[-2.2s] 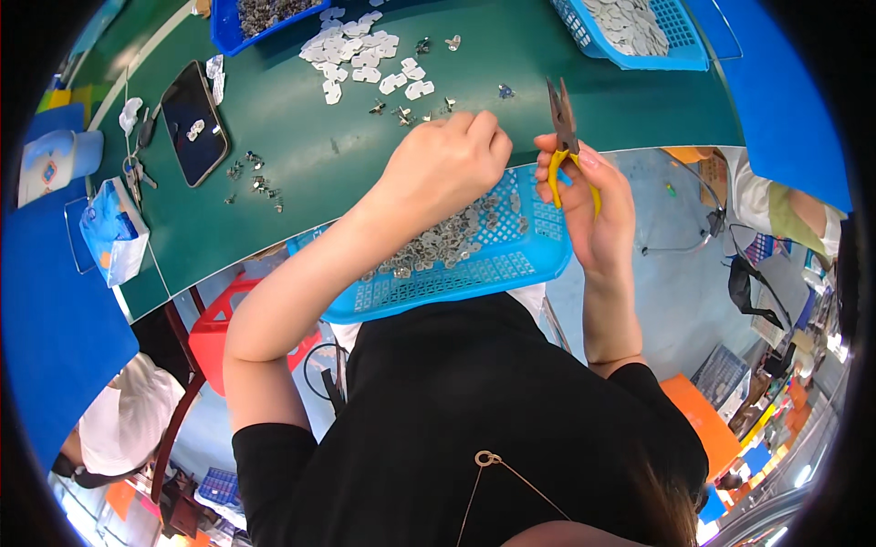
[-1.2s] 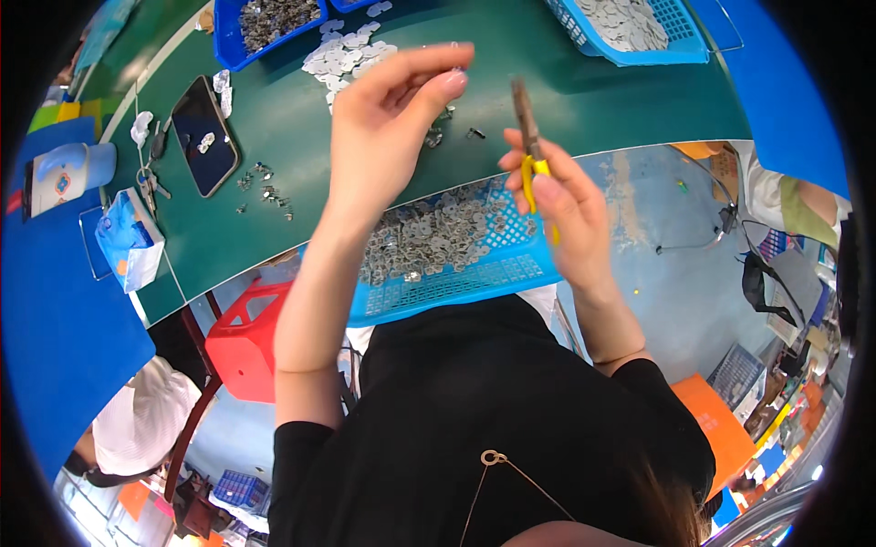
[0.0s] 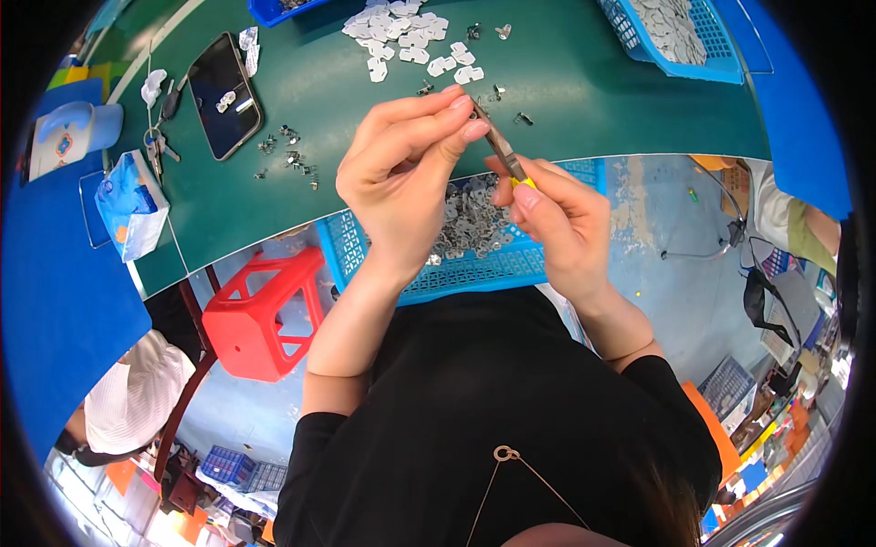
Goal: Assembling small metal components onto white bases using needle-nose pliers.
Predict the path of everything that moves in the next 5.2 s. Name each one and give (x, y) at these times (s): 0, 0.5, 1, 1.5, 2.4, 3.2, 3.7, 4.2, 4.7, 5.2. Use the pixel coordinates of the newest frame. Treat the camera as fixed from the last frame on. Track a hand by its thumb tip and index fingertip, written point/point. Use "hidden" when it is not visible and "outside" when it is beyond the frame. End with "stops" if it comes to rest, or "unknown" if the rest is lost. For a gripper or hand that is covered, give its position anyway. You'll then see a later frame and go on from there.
yellow-handled needle-nose pliers: (511, 161) (520, 166) (588, 126) (594, 123) (517, 141) (509, 154) (514, 153) (528, 157) (591, 119) (605, 74)
small metal clip: (474, 112) (479, 121) (557, 75) (530, 87) stops
small metal clip: (502, 31) (502, 31) (502, 31) (496, 46) (480, 85) (458, 86) (468, 86) (488, 105) (563, 69) (533, 82)
small metal clip: (472, 33) (472, 33) (472, 33) (472, 33) (472, 33) (472, 33) (472, 33) (472, 33) (472, 33) (518, 32)
small metal clip: (476, 29) (476, 29) (476, 29) (476, 29) (476, 29) (476, 29) (476, 29) (476, 29) (476, 29) (522, 29)
left hand: (473, 126)/(463, 102) (458, 107)/(469, 106) (459, 61)/(458, 55) (516, 30)/(513, 21) (489, 103)/(470, 93) (457, 103)/(448, 99) (467, 97)/(455, 96) (468, 85)/(481, 88) (466, 45)/(459, 29) (505, 45)/(516, 28)
right hand: (524, 192)/(494, 159) (530, 193)/(503, 162) (586, 147)/(565, 137) (588, 145)/(596, 115) (518, 171)/(501, 125) (514, 181)/(492, 144) (517, 176)/(500, 143) (541, 180)/(504, 156) (587, 137)/(593, 118) (598, 84)/(617, 62)

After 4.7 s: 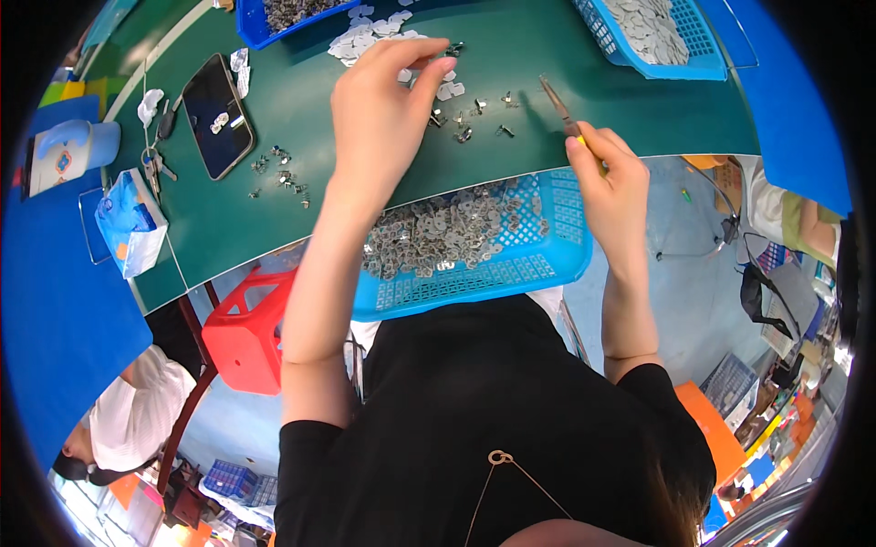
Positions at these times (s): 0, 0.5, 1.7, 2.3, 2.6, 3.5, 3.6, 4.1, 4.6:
yellow-handled needle-nose pliers: (572, 129) (585, 83) (576, 77) (576, 77) (576, 77) (576, 77) (576, 77) (591, 84) (548, 159)
small metal clip: (542, 81) (512, 95) stops
small metal clip: (453, 51) (499, 45) (499, 118) (478, 124) (479, 118) (439, 97) (425, 100) (446, 101) (468, 113)
small metal clip: (458, 45) (503, 43) (507, 104) (502, 106) (504, 110) (514, 58) stops
left hand: (447, 63)/(440, 46) (484, 61)/(495, 43) (493, 125)/(500, 109) (474, 103)/(489, 85) (496, 120)/(498, 100) (446, 97)/(453, 71) (445, 102)/(443, 69) (445, 104)/(450, 85) (455, 103)/(459, 89)
right hand: (570, 146)/(576, 126) (580, 93)/(598, 69) (523, 111)/(514, 105) (528, 105)/(511, 97) (524, 108)/(514, 100) (524, 53)/(512, 39) (539, 63)/(528, 43) (593, 109)/(613, 83) (564, 163)/(545, 142)

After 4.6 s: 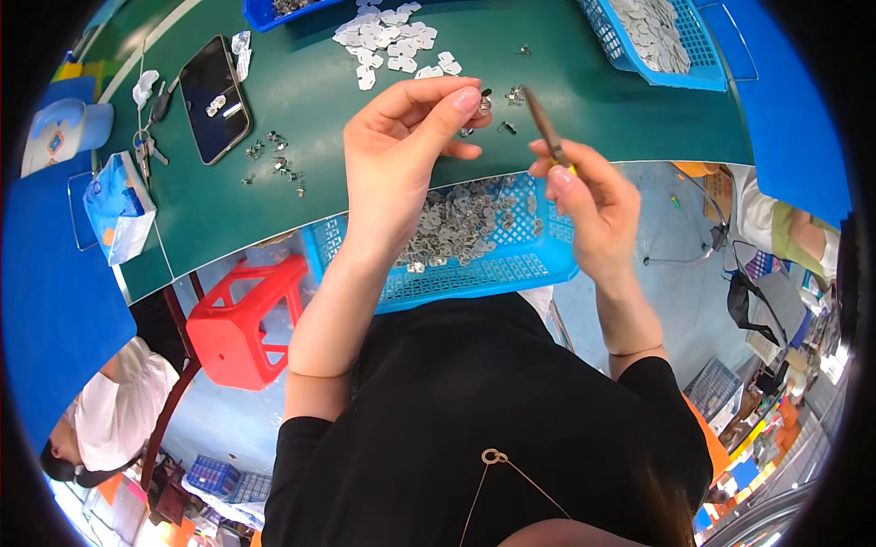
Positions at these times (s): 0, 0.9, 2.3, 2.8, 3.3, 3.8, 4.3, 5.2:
yellow-handled needle-nose pliers: (558, 153) (532, 156) (548, 167) (583, 139) (575, 144) (550, 135) (514, 162) (518, 161)
small metal clip: (483, 101) (490, 108) (514, 105) hidden hidden hidden hidden hidden
small metal clip: (524, 51) (524, 51) (524, 51) (513, 60) (499, 71) (483, 116) (477, 113) (466, 108)
right hand: (568, 161)/(549, 139) (535, 171)/(519, 156) (565, 165)/(536, 189) (570, 151)/(586, 135) (590, 153)/(540, 149) (558, 160)/(508, 122) (506, 180)/(510, 119) (519, 181)/(502, 150)

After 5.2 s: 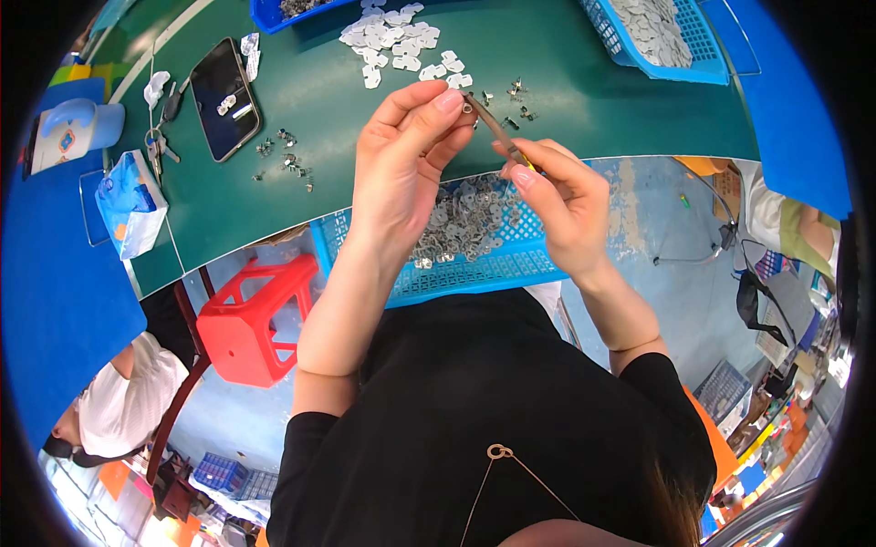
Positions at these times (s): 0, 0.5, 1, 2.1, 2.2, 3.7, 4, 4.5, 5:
yellow-handled needle-nose pliers: (517, 155) (515, 151) (516, 150) (572, 125) (579, 112) (583, 71) stops
small metal clip: (467, 105) (469, 107) (471, 109) (542, 74) (546, 64) (524, 72) stops
flat white base: hidden hidden hidden hidden hidden (316, 219) (273, 197) (252, 189) (252, 185)
small metal clip: hidden hidden hidden hidden hidden (270, 155) (270, 155) (270, 155) (287, 145)
left hand: (442, 102)/(438, 84) (444, 101)/(439, 86) (448, 100)/(444, 87) (412, 88)/(425, 81) (403, 90)/(414, 82) (316, 229)/(304, 220) (279, 211)/(269, 202) (256, 195)/(249, 174) (254, 190)/(244, 177)
right hand: (520, 176)/(504, 146) (520, 169)/(500, 150) (522, 167)/(500, 155) (565, 149)/(534, 163) (570, 137)/(552, 143) (328, 174)/(314, 162) (322, 165)/(318, 153) (332, 137)/(330, 129) (322, 135)/(312, 122)

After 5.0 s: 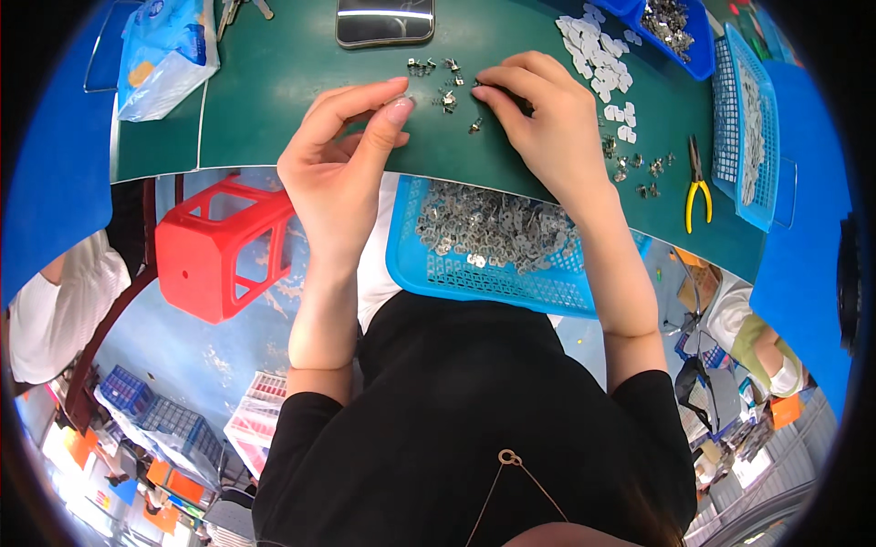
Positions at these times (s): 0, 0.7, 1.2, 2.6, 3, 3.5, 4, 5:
flat white base: (402, 100) (552, 134) (587, 152) hidden (564, 150) (563, 144) (569, 141) (586, 160)
small metal clip: (478, 85) hidden hidden hidden (567, 157) (566, 151) (574, 151) (591, 173)
small metal clip: hidden hidden (614, 133) (614, 133) (613, 122) (604, 146) (612, 158) (621, 171)
left hand: (404, 108)/(396, 84) (531, 137)/(528, 123) (565, 156)/(570, 141) unknown
right hand: (486, 94)/(486, 75) (574, 155)/(587, 127) (566, 176)/(577, 158) (612, 143)/(619, 133) (606, 133)/(610, 120) (594, 153)/(598, 136) (589, 157)/(598, 132) (596, 172)/(608, 162)

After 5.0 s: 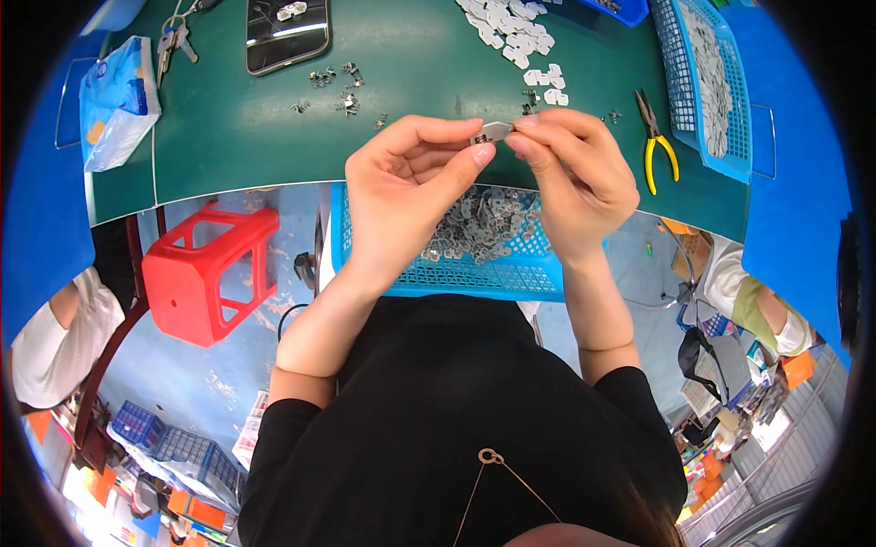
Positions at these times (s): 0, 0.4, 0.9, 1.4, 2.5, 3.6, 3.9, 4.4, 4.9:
yellow-handled needle-nose pliers: (654, 134) (654, 134) (654, 134) (654, 134) (585, 211) (583, 205) (592, 214) (588, 208) (585, 208)
flat white base: (495, 130) (491, 129) (490, 133) (507, 142) (500, 184) (505, 183) (504, 188) (501, 183) (503, 180)
small metal clip: (482, 139) (481, 139) (486, 139) (503, 145) hidden hidden hidden hidden hidden
small metal clip: (511, 129) (511, 134) (513, 141) (514, 148) hidden hidden hidden hidden hidden
left hand: (482, 154)/(477, 124) (483, 153)/(477, 127) (486, 154)/(483, 125) (490, 156)/(486, 135) (481, 194)/(486, 192) (479, 188)/(492, 182) (489, 200)/(482, 180) stops
right hand: (510, 140)/(518, 126) (505, 139)/(509, 127) (509, 143)/(507, 127) (509, 164)/(524, 127) (594, 229)/(605, 183) (596, 220)/(609, 187) (602, 230)/(615, 193) (607, 228)/(614, 185) (608, 222)/(613, 184)

